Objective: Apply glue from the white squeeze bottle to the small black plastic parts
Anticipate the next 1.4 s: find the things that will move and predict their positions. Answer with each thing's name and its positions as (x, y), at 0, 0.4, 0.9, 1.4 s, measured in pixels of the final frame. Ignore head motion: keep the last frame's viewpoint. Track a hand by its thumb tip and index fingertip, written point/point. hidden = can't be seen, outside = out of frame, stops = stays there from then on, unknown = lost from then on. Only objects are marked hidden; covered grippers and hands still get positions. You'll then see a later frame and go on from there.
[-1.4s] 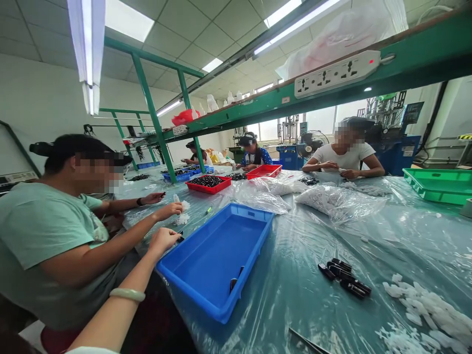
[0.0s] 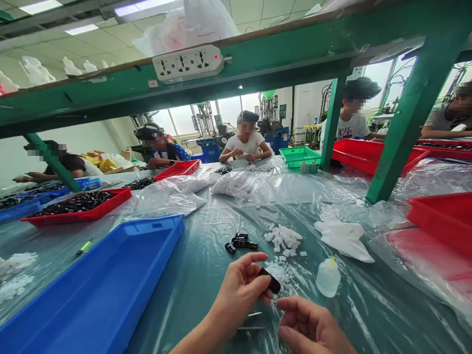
small black plastic part: (270, 281) (281, 299) (283, 317) (288, 331)
left hand: (272, 275)/(270, 262) (279, 290)/(277, 294) (291, 331)/(288, 316) outside/(290, 316)
right hand: (279, 328)/(273, 311) (286, 300)/(284, 317) (288, 301)/(288, 322) (287, 310)/(290, 330)

